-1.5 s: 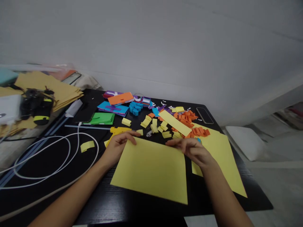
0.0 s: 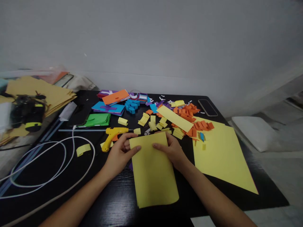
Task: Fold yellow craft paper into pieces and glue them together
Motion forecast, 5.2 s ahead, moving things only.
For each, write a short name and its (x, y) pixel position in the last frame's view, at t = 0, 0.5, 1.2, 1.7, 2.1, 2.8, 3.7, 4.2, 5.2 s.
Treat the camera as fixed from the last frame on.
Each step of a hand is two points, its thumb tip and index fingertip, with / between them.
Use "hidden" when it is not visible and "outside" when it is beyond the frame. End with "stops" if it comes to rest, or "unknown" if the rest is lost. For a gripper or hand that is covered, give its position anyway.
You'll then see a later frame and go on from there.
yellow paper sheet: (153, 169) (154, 168) (154, 168) (156, 170) (156, 170) (155, 162) (154, 165) (143, 158) (141, 160)
left hand: (142, 146)/(137, 137) (139, 143)/(135, 136) (138, 143)/(135, 136) (134, 141)/(136, 139) (135, 147)/(137, 140) (135, 146)/(135, 143) (141, 151)/(140, 147) (134, 140)/(134, 137) (135, 141)/(134, 137)
right hand: (153, 144)/(155, 135) (154, 144)/(158, 134) (153, 144)/(158, 135) (154, 145)/(157, 135) (154, 146)/(155, 137) (154, 145)/(154, 138) (149, 147)/(146, 140) (139, 138)/(135, 136) (141, 138)/(136, 135)

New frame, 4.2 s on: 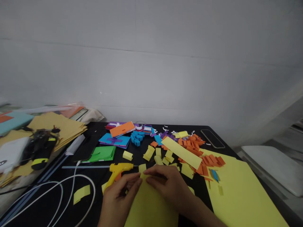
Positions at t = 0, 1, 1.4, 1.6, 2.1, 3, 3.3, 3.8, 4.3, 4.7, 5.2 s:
yellow paper sheet: (151, 208) (150, 213) outside outside outside outside outside outside outside stops
left hand: (141, 181)/(140, 177) (142, 183)/(141, 177) (144, 187)/(142, 175) (142, 186)/(140, 174) (142, 184)/(139, 173) (141, 185)/(139, 177) (141, 185)/(139, 174) (141, 184)/(138, 173) (141, 185)/(139, 176) stops
right hand: (147, 178)/(142, 176) (149, 178)/(143, 175) (149, 180)/(144, 175) (148, 180)/(144, 174) (149, 181)/(145, 174) (149, 183)/(146, 176) (150, 183)/(147, 176) (150, 182)/(147, 178) (149, 183)/(148, 179) (150, 181)/(146, 177) (149, 183)/(146, 176)

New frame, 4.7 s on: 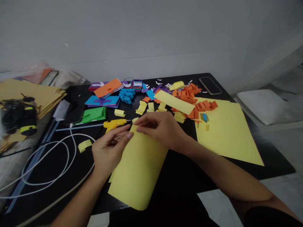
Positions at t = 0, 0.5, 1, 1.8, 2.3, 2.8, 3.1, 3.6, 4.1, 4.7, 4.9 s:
yellow paper sheet: (138, 167) (139, 167) (139, 168) (137, 168) (139, 168) (140, 174) (136, 163) (138, 157) (136, 158) (151, 174) (156, 182)
left hand: (131, 134)/(128, 125) (133, 134)/(129, 127) (132, 134)/(129, 127) (131, 135)/(129, 127) (132, 135)/(130, 128) (134, 135)/(133, 138) (124, 129)/(123, 131) (119, 127)/(119, 128) (118, 127)/(118, 129) (114, 133)/(123, 136) (139, 144)/(135, 151)
right hand: (138, 129)/(133, 126) (137, 130)/(134, 125) (137, 129)/(134, 126) (136, 130)/(134, 126) (137, 130)/(133, 127) (134, 134)/(132, 131) (150, 137)/(146, 126) (156, 124)/(159, 115) (160, 114)/(154, 115) (151, 132)/(156, 134) (140, 152)/(145, 145)

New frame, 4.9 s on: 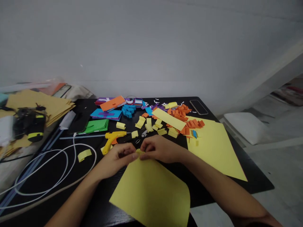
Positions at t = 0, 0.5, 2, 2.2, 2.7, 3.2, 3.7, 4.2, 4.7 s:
yellow paper sheet: (151, 190) (143, 164) (140, 138) (140, 139) (141, 140) (141, 139) (142, 141) (144, 141) (144, 128)
left hand: (138, 153)/(133, 160) (119, 149)/(114, 161) (130, 122)/(132, 115) (130, 122)/(130, 114) (129, 122)/(133, 114) (131, 123)/(135, 115) (132, 123)/(136, 114) (135, 123)/(140, 116) (122, 111)/(114, 104)
right hand: (139, 161)/(143, 155) (159, 148)/(162, 144) (138, 121)/(138, 120) (138, 122)/(140, 115) (142, 120)/(140, 115) (143, 119)/(141, 114) (144, 119)/(142, 114) (139, 121)/(140, 120) (161, 99)/(162, 99)

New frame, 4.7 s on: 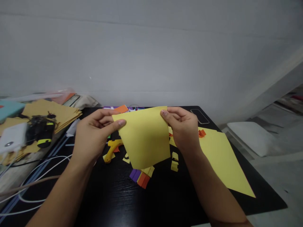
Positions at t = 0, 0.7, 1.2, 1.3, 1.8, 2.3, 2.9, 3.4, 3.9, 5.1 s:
yellow paper sheet: (145, 136) (143, 135) (143, 132) (144, 130) (142, 131) (129, 185) (107, 207) (119, 206) (120, 204) (141, 195)
glued yellow, purple and orange paper block: (142, 175) (142, 175) (142, 175) (142, 175) (142, 175) (143, 175) (144, 174) (170, 153) (173, 151) (173, 151)
black-handled scissors: hidden hidden hidden hidden hidden hidden (141, 148) (141, 148) (139, 151) (146, 144)
small folded yellow paper piece: (174, 166) (174, 166) (174, 166) (174, 166) (174, 166) (174, 166) (174, 166) (183, 165) (187, 163) (187, 163)
small folded yellow paper piece: (175, 156) (175, 156) (175, 156) (175, 156) (175, 156) (175, 156) (175, 156) (180, 149) (182, 147) (182, 147)
left hand: (125, 121)/(119, 114) (119, 114)/(117, 115) (123, 114)/(121, 116) (125, 115)/(125, 117) (125, 114)/(124, 115) (146, 147)/(135, 154) (119, 177)/(109, 187) (130, 175)/(122, 184) (130, 174)/(121, 183) (128, 169)/(119, 180)
right hand: (161, 110)/(162, 110) (161, 111)/(163, 112) (161, 109)/(162, 111) (162, 109)/(163, 111) (163, 109)/(164, 110) (139, 144)/(144, 146) (141, 172)/(137, 165) (163, 169)/(155, 162) (145, 166)/(141, 161) (151, 186)/(148, 174)

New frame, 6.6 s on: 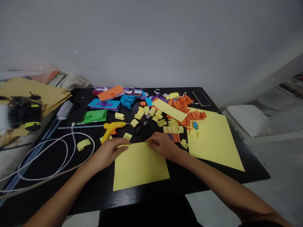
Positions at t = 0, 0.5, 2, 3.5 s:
yellow paper sheet: (141, 165) (140, 163) (140, 144) (140, 160)
left hand: (129, 146)/(130, 146) (128, 145)/(129, 143) (126, 166)/(130, 161) (141, 164)/(141, 146)
right hand: (150, 143)/(145, 143) (151, 141)/(148, 141) (150, 163)/(147, 162) (142, 157)/(138, 146)

